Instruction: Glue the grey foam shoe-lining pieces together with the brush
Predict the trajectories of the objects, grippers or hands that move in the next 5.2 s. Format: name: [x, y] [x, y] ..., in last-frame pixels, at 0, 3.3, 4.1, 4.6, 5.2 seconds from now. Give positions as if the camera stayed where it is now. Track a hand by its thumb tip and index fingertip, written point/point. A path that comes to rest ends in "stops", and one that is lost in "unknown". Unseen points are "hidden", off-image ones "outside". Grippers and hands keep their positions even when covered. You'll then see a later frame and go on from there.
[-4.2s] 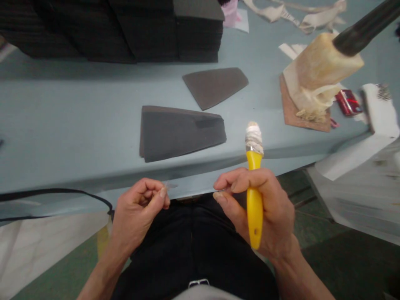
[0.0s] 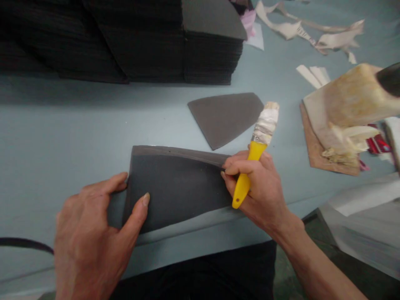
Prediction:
yellow-handled glue brush: [255, 154] [270, 209] [276, 207] [276, 205] [286, 208]
dark grey lining piece with brown underside: [180, 189] [222, 224] [227, 221] [223, 229] [205, 253]
left hand: [142, 196]/[123, 175] [201, 191]/[189, 149] [203, 201]/[206, 145] [200, 199]/[205, 147] [121, 231]/[89, 193]
right hand: [230, 171]/[227, 176] [246, 212]/[248, 230] [254, 210]/[251, 228] [246, 209]/[257, 227] [249, 208]/[259, 220]

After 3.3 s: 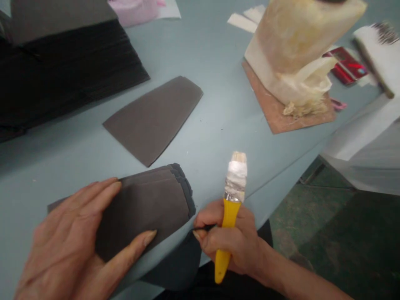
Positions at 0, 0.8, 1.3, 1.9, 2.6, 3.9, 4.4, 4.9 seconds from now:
yellow-handled glue brush: [230, 215] [232, 213] [231, 211] [228, 223] [216, 210] hidden hidden [229, 284]
dark grey lining piece with brown underside: [168, 265] [169, 261] [169, 271] outside [162, 293] outside outside outside
left hand: [144, 228]/[120, 183] [148, 239]/[124, 177] [151, 234]/[126, 177] outside [75, 297]/[44, 289] outside outside outside
right hand: [196, 235]/[207, 254] [201, 232]/[203, 254] [200, 228]/[210, 250] [197, 230]/[208, 243] [190, 213]/[198, 221] unknown

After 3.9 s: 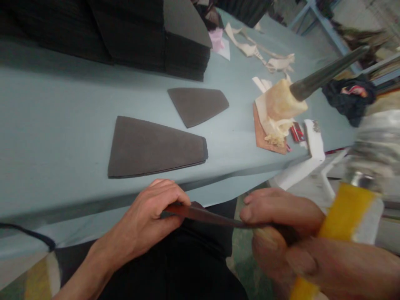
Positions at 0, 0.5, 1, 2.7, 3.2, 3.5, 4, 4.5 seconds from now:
yellow-handled glue brush: hidden hidden [242, 157] [222, 134] stops
dark grey lining piece with brown underside: [216, 219] [182, 241] [152, 174] [155, 148] [156, 146] [157, 146] [164, 148] [163, 149]
left hand: [179, 205]/[186, 210] [131, 209]/[139, 210] [108, 173]/[101, 176] unknown

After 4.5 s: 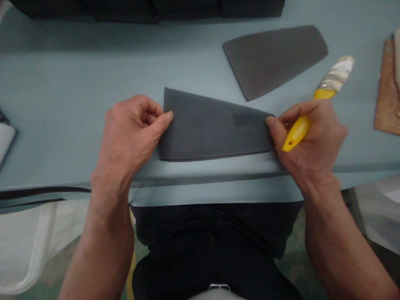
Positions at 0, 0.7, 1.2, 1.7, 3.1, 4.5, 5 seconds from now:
yellow-handled glue brush: [317, 103] [319, 105] [325, 107] [333, 110] [365, 18] [364, 18] [368, 13]
left hand: [169, 116]/[162, 122] [167, 118]/[161, 119] [155, 109]/[150, 112] outside [251, 57]/[244, 71] stops
right hand: [269, 121]/[281, 123] [274, 118]/[286, 121] [282, 117]/[285, 118] [297, 118]/[295, 116] outside/[309, 49] [352, 6]/[313, 56] outside/[335, 34]

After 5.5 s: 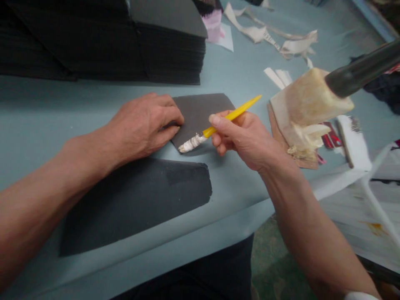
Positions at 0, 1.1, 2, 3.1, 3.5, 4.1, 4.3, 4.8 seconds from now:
yellow-handled glue brush: [220, 125] [226, 116] [240, 106] [232, 170] [234, 170] [241, 168] [233, 166] [237, 158]
right hand: [204, 112]/[212, 129] [204, 104]/[215, 126] [211, 98]/[231, 125] [214, 161]/[217, 164] [216, 161]/[219, 165] [218, 157]/[220, 165] [217, 156]/[218, 164] [221, 149]/[221, 155]

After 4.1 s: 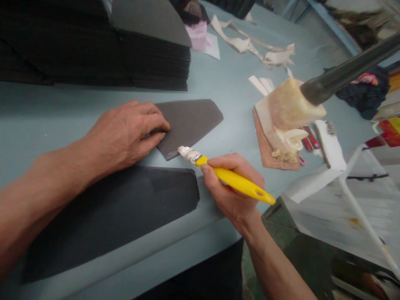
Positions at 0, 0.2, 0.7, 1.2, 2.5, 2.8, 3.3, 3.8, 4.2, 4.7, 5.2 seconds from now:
yellow-handled glue brush: [225, 175] [217, 173] [221, 165] [229, 158] [245, 124] [253, 115] [241, 127] [248, 121] [244, 115] [248, 107] [252, 104]
right hand: [203, 164]/[204, 172] [201, 163]/[202, 171] [205, 156]/[206, 162] [209, 152]/[209, 157] [233, 121]/[232, 125] [242, 111]/[241, 116] [221, 122]/[223, 134] [228, 116]/[230, 127] [231, 111]/[231, 122] [234, 104]/[235, 119] [239, 99]/[238, 113]

